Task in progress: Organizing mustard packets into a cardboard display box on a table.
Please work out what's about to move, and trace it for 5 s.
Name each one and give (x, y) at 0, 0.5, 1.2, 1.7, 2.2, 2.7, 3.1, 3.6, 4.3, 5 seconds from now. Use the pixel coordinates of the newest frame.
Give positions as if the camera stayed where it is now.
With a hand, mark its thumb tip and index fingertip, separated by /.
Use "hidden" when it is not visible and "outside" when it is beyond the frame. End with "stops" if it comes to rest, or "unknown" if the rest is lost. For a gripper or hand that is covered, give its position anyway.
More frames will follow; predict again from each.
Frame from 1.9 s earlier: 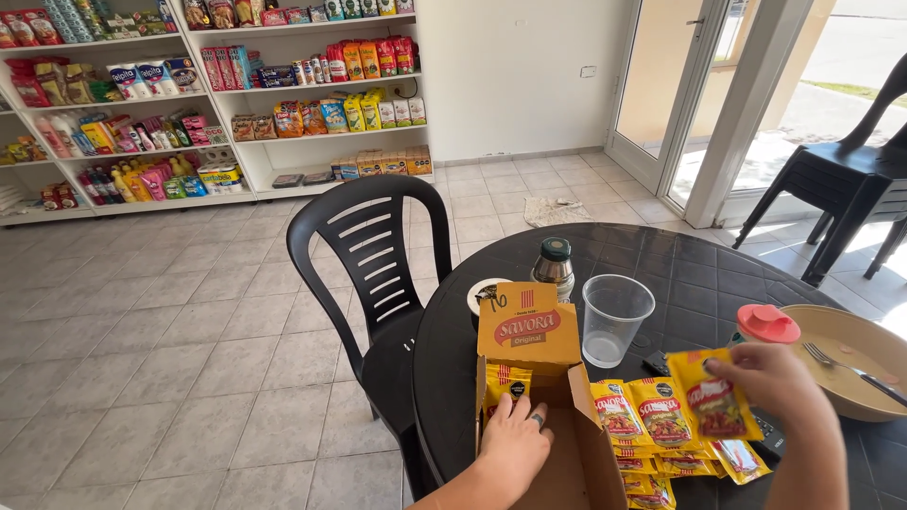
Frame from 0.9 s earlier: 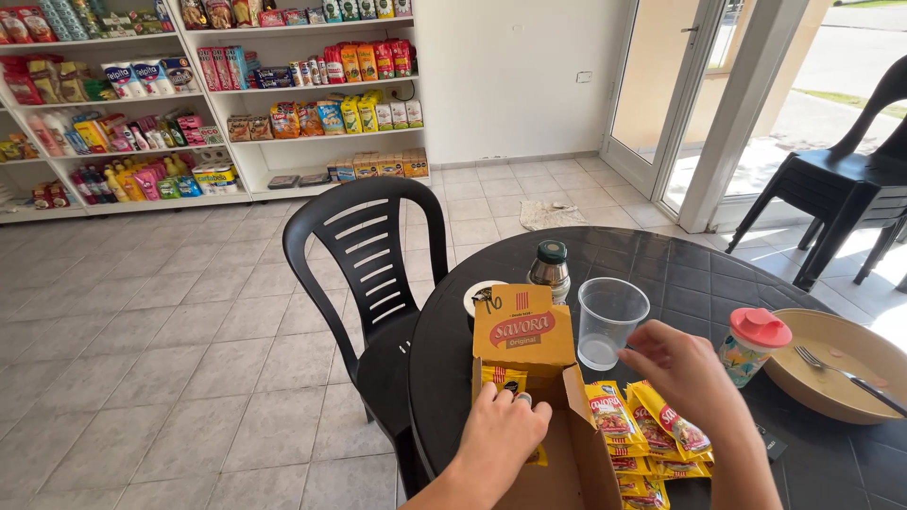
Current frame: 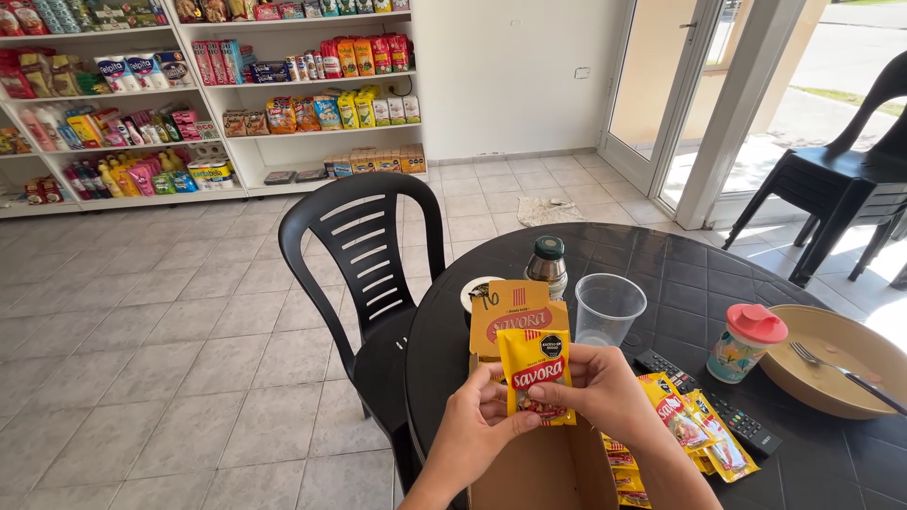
yellow Savora mustard packet: (537, 375) (543, 371) (549, 385) (549, 388) (546, 390) (551, 394) (552, 398) (624, 375) (667, 416) (695, 439)
left hand: (543, 413)/(521, 374) (540, 409)/(519, 380) (545, 417)/(527, 391) (544, 421)/(529, 402) (544, 422)/(529, 404) (544, 423)/(530, 405) (544, 423)/(531, 404) (496, 434)/(516, 419) (508, 427)/(513, 404) (511, 406)/(522, 419)
right hand: (531, 393)/(523, 368) (533, 386)/(527, 360) (570, 345)/(552, 350) (572, 342)/(555, 359) (572, 343)/(556, 360) (574, 345)/(556, 356) (577, 345)/(559, 352) (643, 322)/(627, 330) (645, 386)/(662, 377) (602, 356)/(618, 351)

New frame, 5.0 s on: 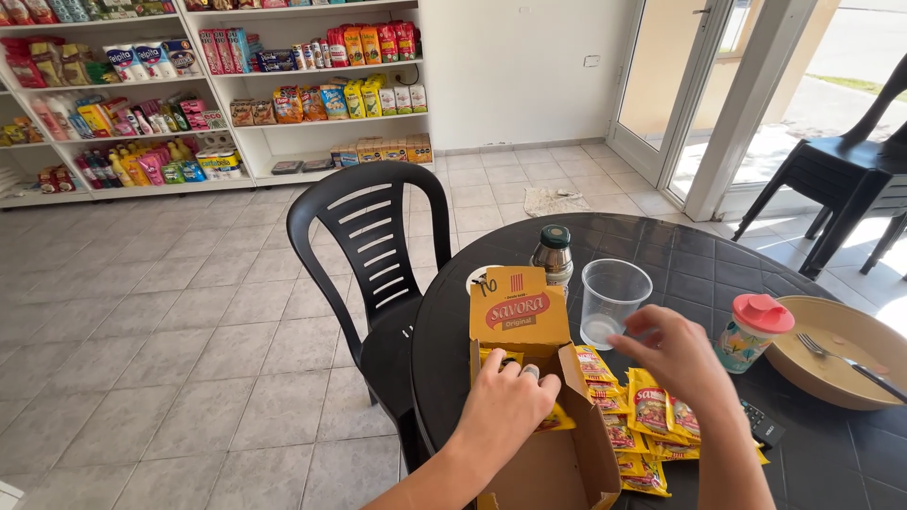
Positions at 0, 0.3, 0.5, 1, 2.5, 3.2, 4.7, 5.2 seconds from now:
yellow Savora mustard packet: (550, 412) (545, 401) (549, 385) (566, 347) (585, 353) (507, 390) (500, 379) (500, 379)
left hand: (517, 388)/(528, 402) (543, 371)/(539, 350) (532, 356)/(521, 331) (558, 381)/(553, 373) (489, 351)/(492, 348) (532, 432)/(530, 420) (516, 447)/(508, 393) (519, 449)/(511, 397)
right hand: (608, 341)/(623, 336) (534, 426)/(530, 392) (540, 403)/(543, 388) (563, 343)/(554, 331) (618, 341)/(609, 338) (525, 382)/(522, 389) (580, 362)/(592, 349) (585, 369)/(589, 332)

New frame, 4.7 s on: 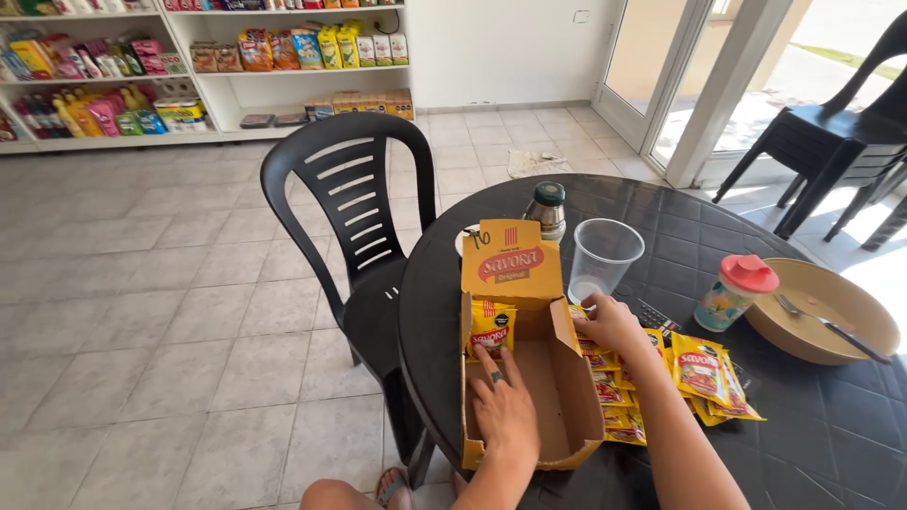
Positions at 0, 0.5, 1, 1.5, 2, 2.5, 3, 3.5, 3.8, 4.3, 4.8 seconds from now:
yellow Savora mustard packet: (581, 320) (584, 316) (663, 261) (500, 326) (487, 338) (491, 340) (491, 340) (491, 340) (491, 340) (491, 340) hidden
yellow Savora mustard packet: hidden hidden (582, 331) (582, 331) (582, 331) (582, 331) (582, 331) (582, 331) (574, 313) (604, 278) (489, 338)
left hand: (505, 401)/(499, 349) (508, 402)/(501, 353) (511, 396)/(500, 354) (519, 397)/(499, 355) (521, 394)/(506, 368) stops
right hand: (571, 319)/(581, 307) (576, 325)/(581, 289) (662, 280)/(672, 233) (498, 333)/(501, 325) (484, 331)/(493, 323) (560, 291)/(560, 294) (585, 349)/(565, 323) (573, 329)/(561, 320) (571, 322)/(562, 291) (615, 275)/(620, 248) (500, 324)/(500, 323)

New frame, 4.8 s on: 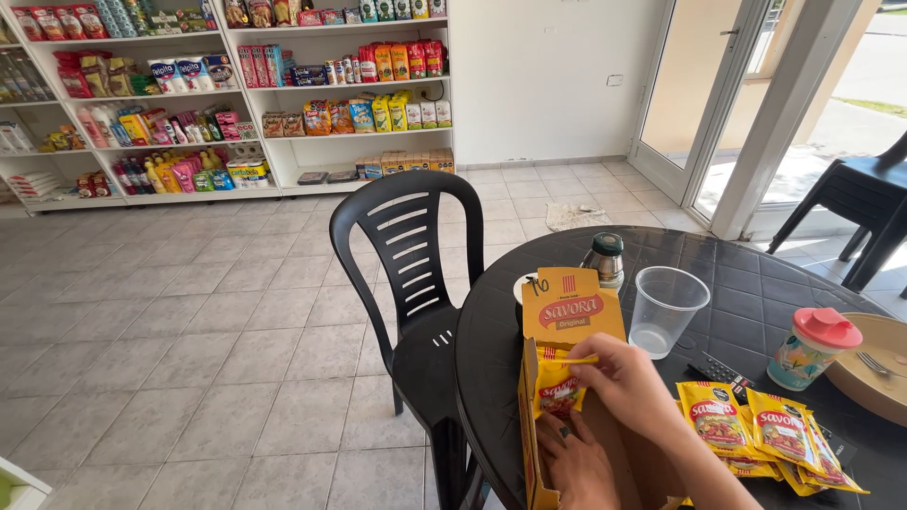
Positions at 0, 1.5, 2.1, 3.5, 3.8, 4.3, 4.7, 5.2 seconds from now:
right hand: (575, 369)/(575, 368) (574, 388)/(549, 369) (658, 379)/(644, 346) (653, 403)/(624, 374) (623, 387)/(620, 368) (629, 375)/(632, 376) (639, 362)/(633, 366) (681, 370)/(685, 375)

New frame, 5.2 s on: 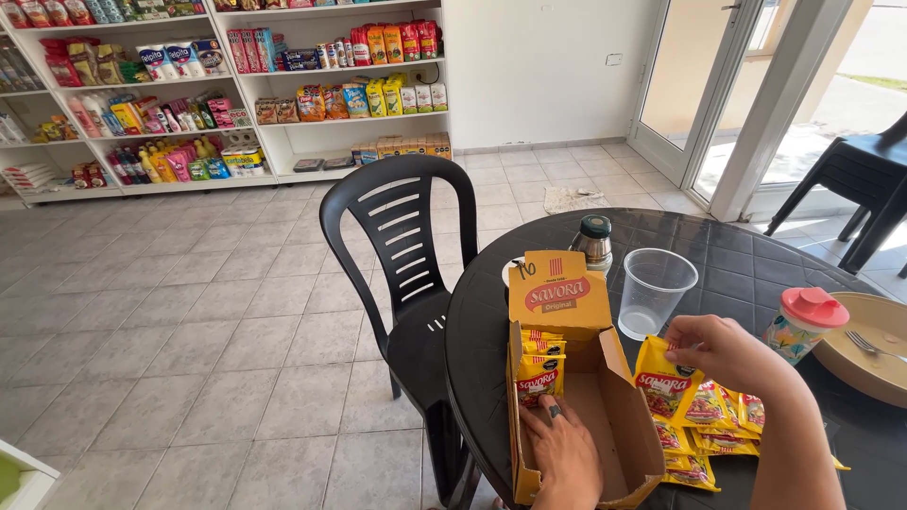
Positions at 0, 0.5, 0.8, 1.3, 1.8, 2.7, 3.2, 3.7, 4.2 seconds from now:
yellow Savora mustard packet: (663, 380) (635, 306) (548, 371) (546, 382) (541, 382) stops
right hand: (670, 354)/(673, 359) (663, 310)/(664, 307) (560, 351)/(565, 349) (548, 364)/(556, 368) (552, 383)/(571, 388) (559, 388)/(557, 390) (645, 399)/(623, 360) (634, 406)/(616, 389) (639, 398)/(620, 379)

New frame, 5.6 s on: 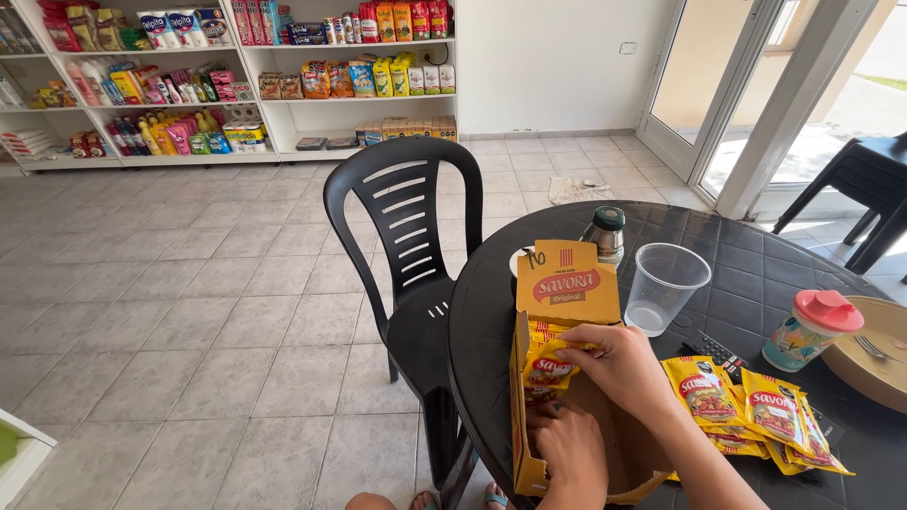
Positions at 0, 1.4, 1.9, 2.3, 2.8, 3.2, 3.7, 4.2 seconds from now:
yellow Savora mustard packet: (553, 364) (542, 384) (545, 381) (545, 381) (545, 381) (545, 381) (545, 381) hidden
yellow Savora mustard packet: hidden hidden hidden hidden hidden (667, 390) (648, 342) (558, 386)
left hand: (573, 416)/(558, 411) (576, 415)/(553, 393) (571, 408)/(565, 407) (572, 417)/(560, 401) (571, 422)/(560, 400) (572, 424)/(560, 400) (569, 418)/(561, 404) (586, 438)/(579, 437)
right hand: (562, 354)/(564, 345) (557, 394)/(528, 373) (615, 346)/(595, 338) (648, 408)/(628, 365) (649, 388)/(633, 382) (655, 366)/(659, 367) (682, 329)/(680, 325) (569, 363)/(566, 359)

